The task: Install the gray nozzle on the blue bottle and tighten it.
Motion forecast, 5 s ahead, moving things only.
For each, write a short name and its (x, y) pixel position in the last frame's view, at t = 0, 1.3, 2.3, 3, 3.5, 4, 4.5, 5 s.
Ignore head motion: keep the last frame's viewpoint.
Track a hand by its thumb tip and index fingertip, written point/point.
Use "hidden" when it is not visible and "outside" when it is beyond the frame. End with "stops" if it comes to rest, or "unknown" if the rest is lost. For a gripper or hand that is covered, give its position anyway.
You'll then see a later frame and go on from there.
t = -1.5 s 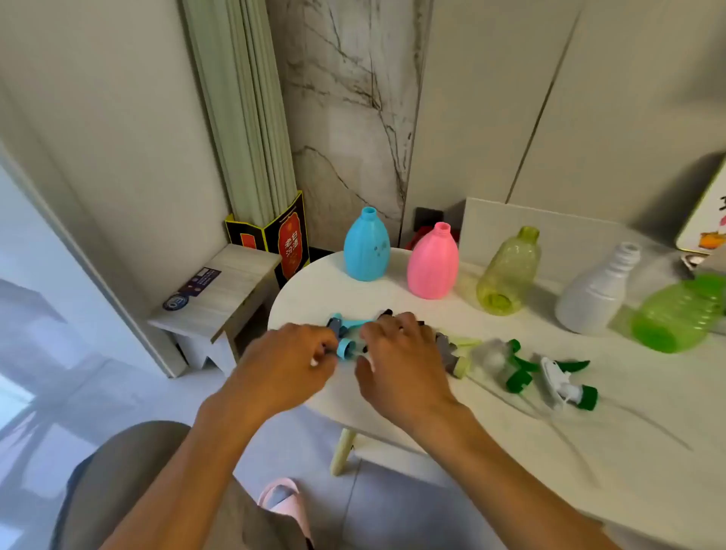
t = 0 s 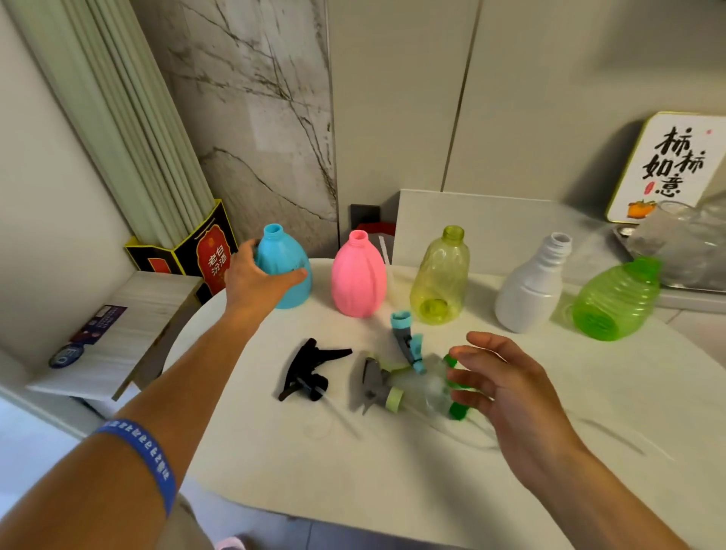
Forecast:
blue plastic bottle: (282, 269) (266, 314) (307, 293) (375, 333) (383, 340) (390, 337) (402, 344) (393, 329)
gray spray nozzle with blue trigger: (405, 339) (398, 336) (528, 339) (494, 354) (478, 357) (501, 356) (521, 403) (501, 317)
left hand: (306, 274)/(264, 245) (289, 334)/(253, 282) (309, 335)/(300, 259) (373, 380)/(382, 292) (374, 390)/(386, 300) (380, 390)/(387, 296) (384, 388)/(405, 303) (404, 379)/(391, 284)
right hand: (454, 359)/(459, 341) (412, 360)/(405, 335) (503, 330)/(486, 324) (458, 351)/(451, 337) (459, 364)/(441, 329) (457, 368)/(471, 320) (464, 355)/(465, 370) (444, 352)/(439, 355)

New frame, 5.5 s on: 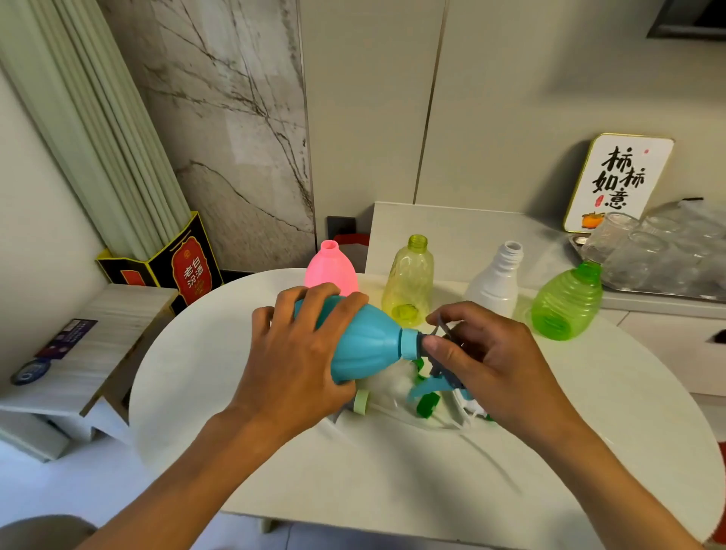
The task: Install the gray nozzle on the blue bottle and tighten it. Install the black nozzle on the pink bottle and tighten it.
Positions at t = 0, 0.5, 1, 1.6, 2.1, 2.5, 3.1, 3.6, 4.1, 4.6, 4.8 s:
blue plastic bottle: (354, 338) (399, 382) (410, 410) (416, 404) (411, 376) (301, 306) (247, 275) stops
gray spray nozzle with blue trigger: (440, 357) (456, 268) (453, 279) (462, 275) (446, 280) (291, 213) (233, 215) stops
pink plastic bottle: (330, 271) (330, 271) (330, 271) (330, 271) (330, 271) (330, 271) (330, 271) (330, 271) (330, 271) (331, 262) (286, 264)
left hand: (351, 383)/(355, 300) (407, 395)/(415, 346) (419, 438)/(437, 370) (420, 426)/(437, 358) (438, 434)/(414, 325) (327, 317)/(289, 262) (267, 289)/(240, 249) (253, 306)/(208, 272) (335, 299)/(297, 249) (355, 298)/(315, 247) (329, 299)/(279, 241)
right hand: (423, 340)/(429, 325) (466, 310)/(429, 305) (460, 306)/(416, 295) (460, 308)/(424, 306) (427, 310)/(414, 297) (372, 356)/(377, 321) (359, 392)/(356, 366) (375, 382)/(371, 358) (394, 382)/(388, 369) (405, 376)/(397, 365) (382, 404)/(373, 391)

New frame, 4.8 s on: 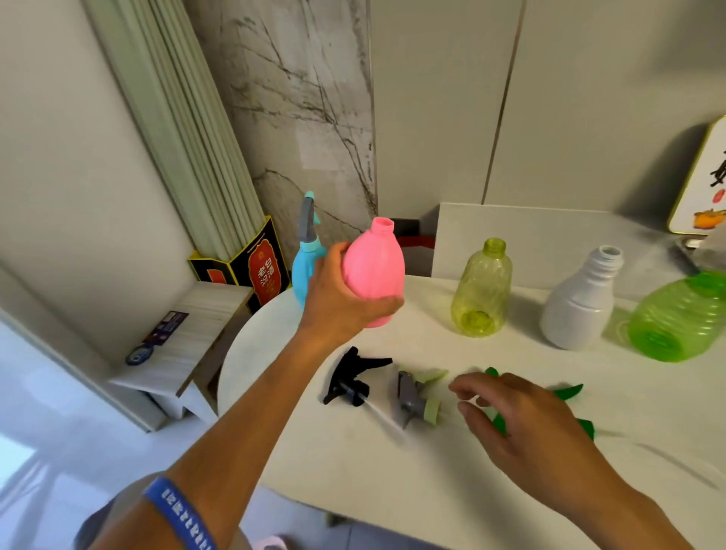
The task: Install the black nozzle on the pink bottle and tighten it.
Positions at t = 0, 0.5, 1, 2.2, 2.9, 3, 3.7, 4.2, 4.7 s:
pink plastic bottle: (373, 270) (306, 304) (307, 313) (437, 343) (449, 359) (459, 368) (459, 382) (466, 388) (453, 380)
black spray nozzle: (349, 376) (341, 378) (423, 314) (679, 307) (605, 320) (570, 339) (554, 348) (561, 345) (529, 353)
left hand: (402, 304)/(353, 245) (328, 340)/(294, 263) (331, 351)/(301, 276) (444, 389)/(434, 299) (452, 410)/(454, 315) (457, 418)/(464, 322) (452, 435)/(472, 337) (465, 447)/(481, 340) (448, 431)/(468, 331)
right hand: (458, 416)/(449, 402) (354, 388)/(361, 361) (422, 336)/(438, 309) (645, 325)/(687, 276) (572, 352)/(611, 290) (535, 366)/(575, 303) (516, 384)/(550, 290) (524, 381)/(567, 291) (511, 390)/(510, 338)

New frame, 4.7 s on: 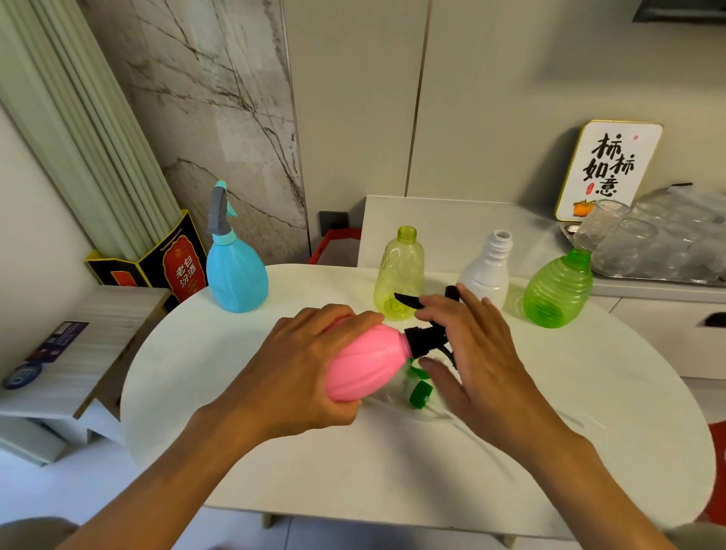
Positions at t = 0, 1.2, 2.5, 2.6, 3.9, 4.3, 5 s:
pink plastic bottle: (362, 361) (367, 345) (387, 358) (391, 362) (408, 408) (399, 383) (325, 276)
black spray nozzle: (432, 329) (448, 312) (481, 360) (471, 330) (455, 287) (414, 293) (326, 221)
left hand: (364, 411)/(378, 313) (377, 399)/(384, 297) (401, 409)/(389, 311) (411, 417)/(401, 320) (421, 417)/(430, 353) (441, 432)/(411, 330) (338, 293)/(310, 243)
right hand: (419, 365)/(416, 316) (445, 342)/(437, 373) (471, 316)/(444, 341) (488, 302)/(449, 326) (457, 313)/(428, 312) (398, 331)/(386, 309) (401, 362)/(400, 325)

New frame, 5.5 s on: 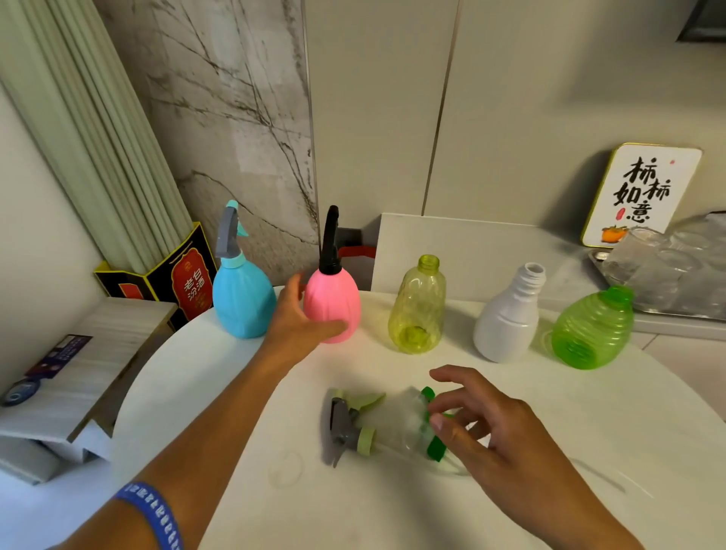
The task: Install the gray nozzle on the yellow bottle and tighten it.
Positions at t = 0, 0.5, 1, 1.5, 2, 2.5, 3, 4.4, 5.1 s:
translucent yellow bottle: (417, 306) (417, 306) (411, 306) (300, 345) (313, 352) (349, 383) (361, 385) (372, 426) (324, 482)
gray spray nozzle with pale green trigger: (347, 426) (347, 426) (347, 426) (342, 427) (387, 385) (623, 327) (572, 338) (463, 424) (436, 475)
left hand: (344, 325)/(303, 275) (405, 345)/(383, 288) (436, 320)/(399, 274) (332, 367)/(294, 301) (335, 393)/(304, 316) (356, 421)/(346, 345) (368, 422)/(361, 345) (375, 471)/(392, 381) (352, 525)/(381, 423)
right hand: (433, 420)/(428, 382) (491, 390)/(488, 360) (499, 402)/(489, 383) (369, 479)/(343, 430) (395, 409)/(399, 383) (613, 333)/(601, 312) (551, 357)/(558, 320) (443, 425)/(439, 396) (416, 475)/(405, 451)

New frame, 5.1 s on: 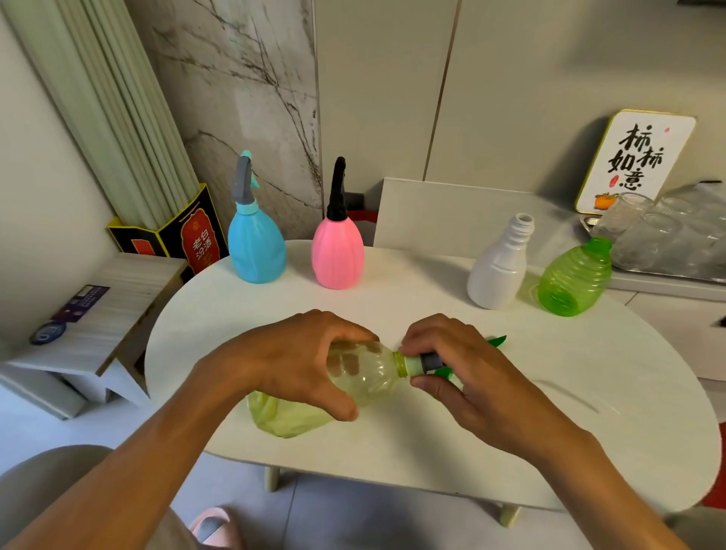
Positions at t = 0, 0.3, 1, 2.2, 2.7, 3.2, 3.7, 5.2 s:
translucent yellow bottle: (335, 383) (366, 358) (377, 350) (392, 347) (398, 389) (406, 403) (407, 397) (408, 324)
gray spray nozzle with pale green trigger: (429, 363) (450, 351) (459, 368) (482, 348) (459, 272) (457, 275) (459, 274) (432, 236)
left hand: (358, 412)/(383, 341) (368, 399)/(388, 320) (366, 387)/(389, 310) (399, 385)/(414, 311) (430, 382)/(439, 343) (450, 394)/(448, 365) (455, 393)/(442, 358) (443, 355)/(411, 267)
right hand: (412, 376)/(404, 354) (420, 355)/(419, 317) (424, 349)/(426, 326) (495, 283)/(456, 300) (452, 319)/(446, 302) (453, 309)/(431, 294) (456, 310)/(429, 292) (387, 319)/(414, 272)

